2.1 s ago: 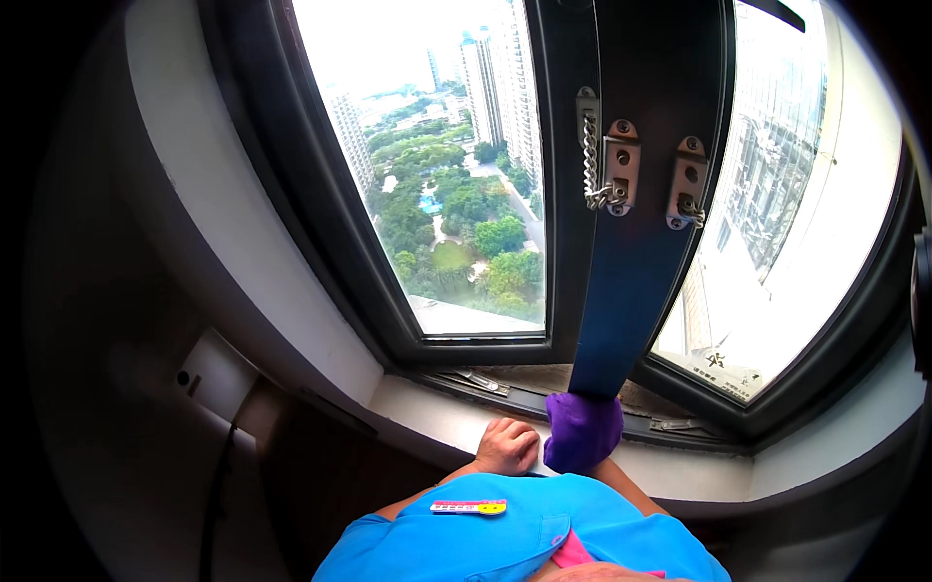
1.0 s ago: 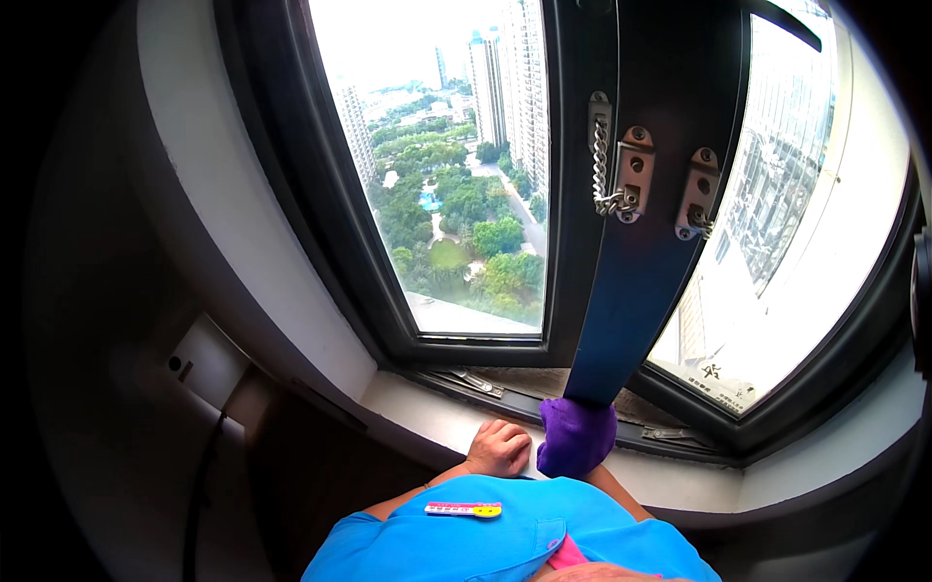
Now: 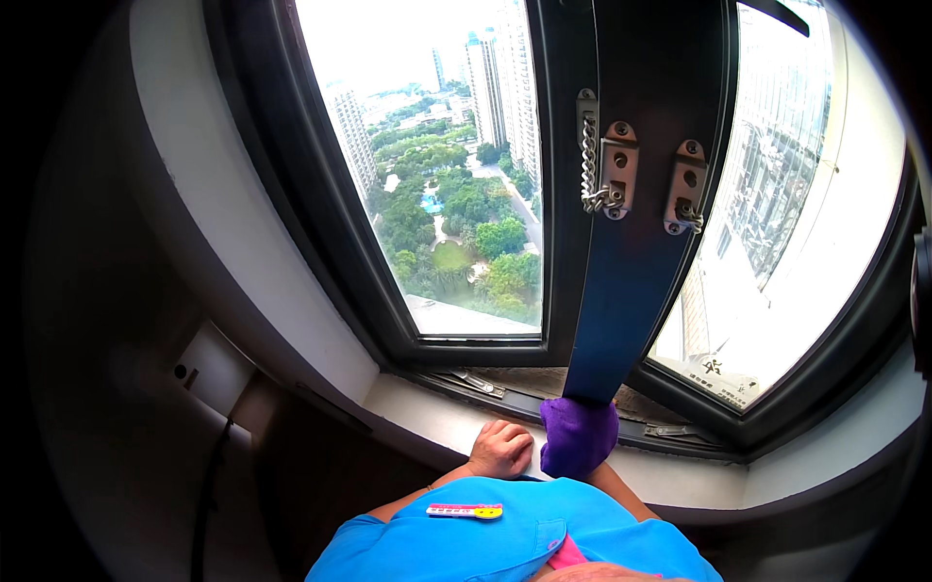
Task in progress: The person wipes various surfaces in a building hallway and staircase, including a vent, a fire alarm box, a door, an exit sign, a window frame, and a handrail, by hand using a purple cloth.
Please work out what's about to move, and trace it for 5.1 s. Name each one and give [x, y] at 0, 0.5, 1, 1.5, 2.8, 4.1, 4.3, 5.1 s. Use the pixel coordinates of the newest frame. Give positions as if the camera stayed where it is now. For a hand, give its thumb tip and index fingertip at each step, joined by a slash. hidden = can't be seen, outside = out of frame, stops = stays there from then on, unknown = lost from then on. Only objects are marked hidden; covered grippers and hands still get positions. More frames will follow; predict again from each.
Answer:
purple cloth: [580, 436] [579, 437] [577, 438] [577, 437] [667, 438] [412, 469] [427, 468] [351, 407]
left hand: [527, 447]/[530, 442] [527, 447]/[530, 441] [527, 447]/[529, 442] [526, 447]/[528, 441] [561, 463]/[558, 463] outside/[373, 578] [376, 564]/[373, 556] [348, 428]/[346, 411]
right hand: [545, 432]/[551, 424] [544, 430]/[549, 420] [544, 433]/[551, 423] [541, 432]/[549, 422] [650, 429]/[655, 412] [396, 450]/[401, 443] [415, 453]/[421, 446] [352, 413]/[350, 399]

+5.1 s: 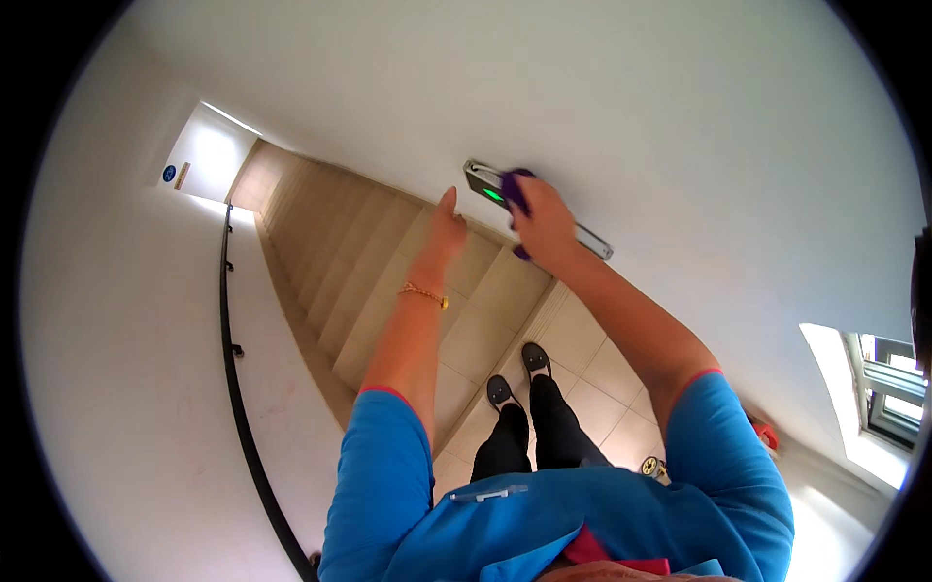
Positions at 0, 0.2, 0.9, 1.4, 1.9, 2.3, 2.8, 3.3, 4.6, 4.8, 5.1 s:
purple cloth: [514, 196] [506, 182] [496, 203] [603, 269] [553, 392] [488, 413] [455, 557] outside outside outside outside
left hand: [457, 217]/[451, 189] [472, 196]/[459, 174] [441, 194]/[436, 167] [439, 189]/[430, 167] [502, 428]/[503, 417] [493, 475]/[489, 464] [446, 575]/[430, 555] outside outside outside outside
right hand: [513, 206]/[514, 182] [464, 191]/[456, 174] [455, 218]/[458, 206] [569, 283]/[573, 272] [563, 383]/[554, 379] [506, 392]/[497, 385] [445, 576]/[435, 565] outside outside [431, 581]/outside outside

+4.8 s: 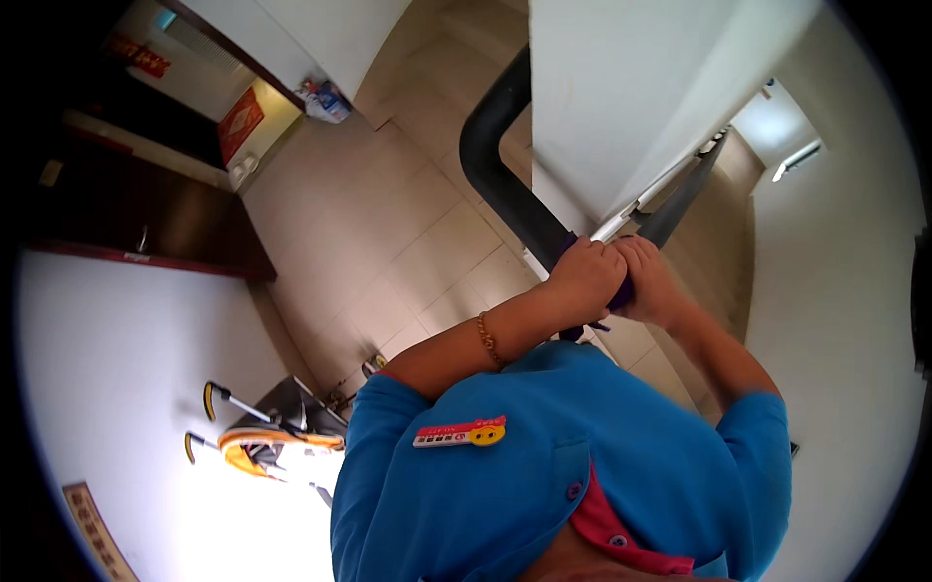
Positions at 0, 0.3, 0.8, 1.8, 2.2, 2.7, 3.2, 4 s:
purple cloth: [619, 291] [567, 260] [556, 253] [525, 204] [656, 159] [727, 194] [692, 241] [639, 184]
left hand: [599, 309]/[612, 270] [552, 259]/[585, 220] [543, 240]/[571, 215] [550, 185]/[569, 194] [666, 144]/[708, 157] [626, 147]/[672, 129] [632, 187]/[697, 169] [675, 164]/[711, 178]
right hand: [606, 297]/[610, 246] [566, 280]/[592, 210] [542, 259]/[584, 232] [508, 198]/[584, 207] [637, 154]/[710, 182] [708, 196]/[783, 236] [668, 238]/[736, 286] [644, 171]/[694, 208]

